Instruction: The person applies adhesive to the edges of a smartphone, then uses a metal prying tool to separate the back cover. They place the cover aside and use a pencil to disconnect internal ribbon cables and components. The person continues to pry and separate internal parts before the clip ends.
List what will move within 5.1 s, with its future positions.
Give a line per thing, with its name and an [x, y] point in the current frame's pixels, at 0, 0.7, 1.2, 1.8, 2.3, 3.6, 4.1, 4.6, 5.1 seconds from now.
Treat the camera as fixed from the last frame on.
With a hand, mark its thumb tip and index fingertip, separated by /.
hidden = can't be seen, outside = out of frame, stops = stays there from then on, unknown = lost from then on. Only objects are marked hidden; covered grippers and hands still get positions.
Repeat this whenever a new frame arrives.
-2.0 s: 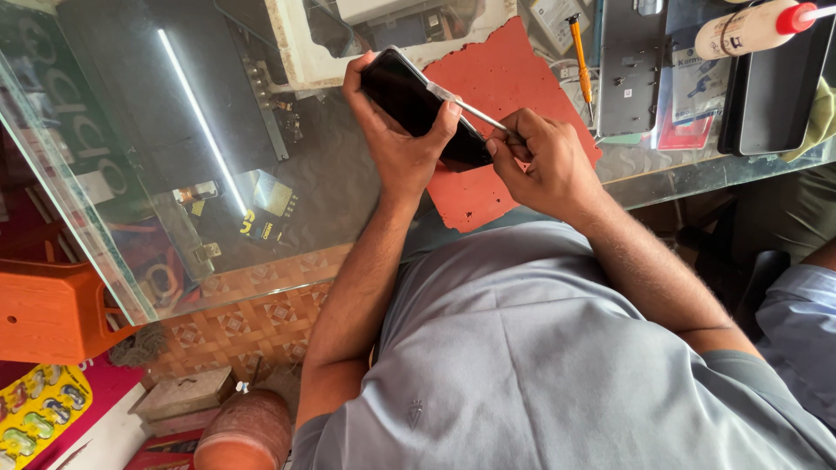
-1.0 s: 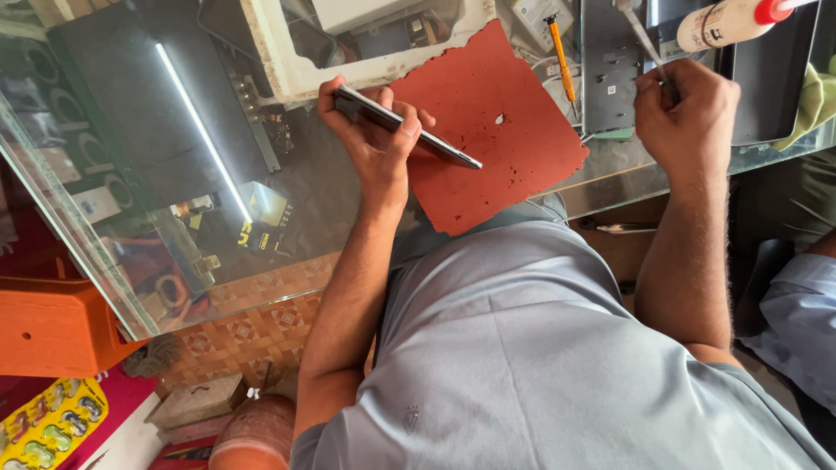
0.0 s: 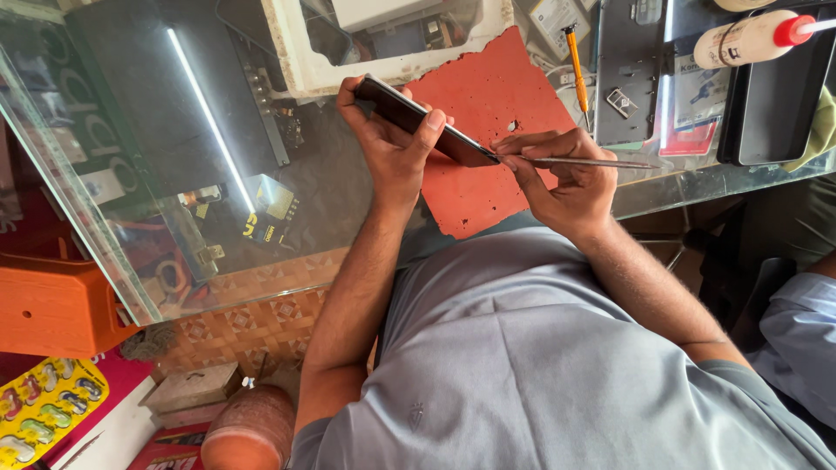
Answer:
black smartphone: [425, 123] [423, 121] [413, 119] [401, 118] [429, 149] [466, 177] [475, 172] [473, 162] [494, 179]
metal prying tool: [583, 162] [579, 201] [534, 212] [493, 197] [610, 218] [692, 222] [689, 226] [572, 278] [702, 242]
left hand: [435, 115]/[368, 75] [438, 113]/[366, 77] [430, 106]/[359, 77] [410, 104]/[364, 82] [464, 148]/[395, 127] [508, 183]/[454, 154] [519, 181]/[456, 153] [519, 176]/[453, 146] [543, 187]/[498, 140]
right hand: [515, 159]/[534, 153] [500, 154]/[524, 165] [477, 144]/[504, 171] [442, 127]/[459, 144] [509, 167]/[538, 170] [556, 180]/[597, 181] [539, 180]/[568, 183] [531, 183]/[540, 201] [543, 182]/[580, 184]

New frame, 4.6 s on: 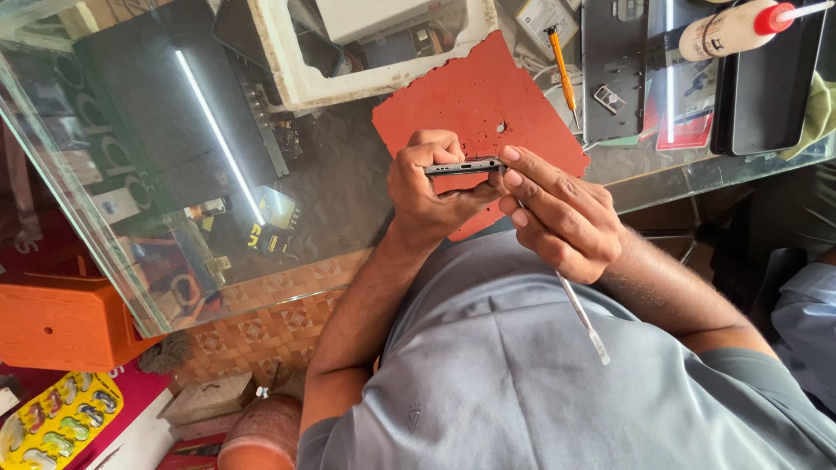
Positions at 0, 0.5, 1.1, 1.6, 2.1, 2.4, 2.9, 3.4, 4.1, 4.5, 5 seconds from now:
black smartphone: [465, 168] [487, 184] [484, 172] [500, 157] [519, 138] [487, 129] [443, 141] [440, 142] [429, 142] [433, 133] [436, 136]
metal prying tool: [564, 281] [688, 243] [547, 295] [694, 169] [705, 128] [709, 118] [606, 150] [584, 164] [551, 185] [573, 175] [585, 204]
left hand: [512, 181]/[445, 154] [536, 190]/[487, 147] [526, 185]/[492, 130] [512, 191]/[469, 118] [479, 170]/[458, 121] [448, 142]/[436, 129] [409, 145]/[400, 138] [412, 145]/[404, 140] [437, 146]/[415, 129] [472, 146]/[404, 96] [482, 156]/[418, 105]
right hand: [521, 188]/[530, 206] [531, 187]/[565, 188] [486, 209]/[516, 216] [551, 154]/[578, 147] [614, 126]/[640, 116] [604, 122]/[628, 115] [541, 136]/[558, 137] [512, 139]/[528, 149] [471, 147]/[485, 152] [489, 148]/[509, 149] [490, 161]/[513, 163]

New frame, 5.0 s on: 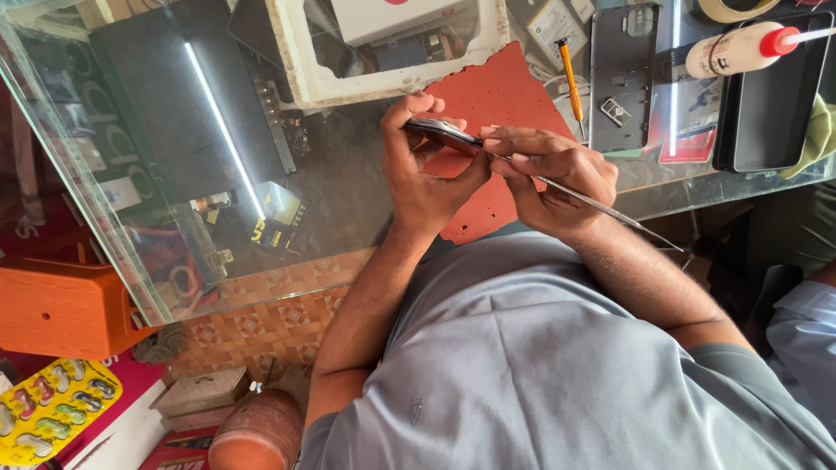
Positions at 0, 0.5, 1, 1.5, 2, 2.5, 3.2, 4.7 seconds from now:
black smartphone: [444, 133] [441, 136] [439, 140] [453, 151] [442, 147] [442, 153] [439, 163] [444, 134]
metal prying tool: [590, 202] [569, 221] [563, 221] [590, 250] [548, 242] [562, 236] [571, 166] [607, 145]
phone back cover frame: hidden hidden hidden hidden hidden hidden [445, 151] [636, 63]
left hand: [489, 155]/[428, 102] [490, 149]/[427, 113] [492, 160]/[422, 124] [498, 165]/[435, 128] [500, 168]/[431, 129] [505, 169]/[431, 128] [455, 173]/[384, 118] [409, 123]/[394, 107]
right hand: [498, 158]/[521, 160] [489, 155]/[512, 164] [482, 160]/[508, 168] [496, 180]/[527, 186] [478, 174]/[506, 181] [478, 173]/[514, 182] [522, 158]/[526, 148] [597, 119]/[607, 130]

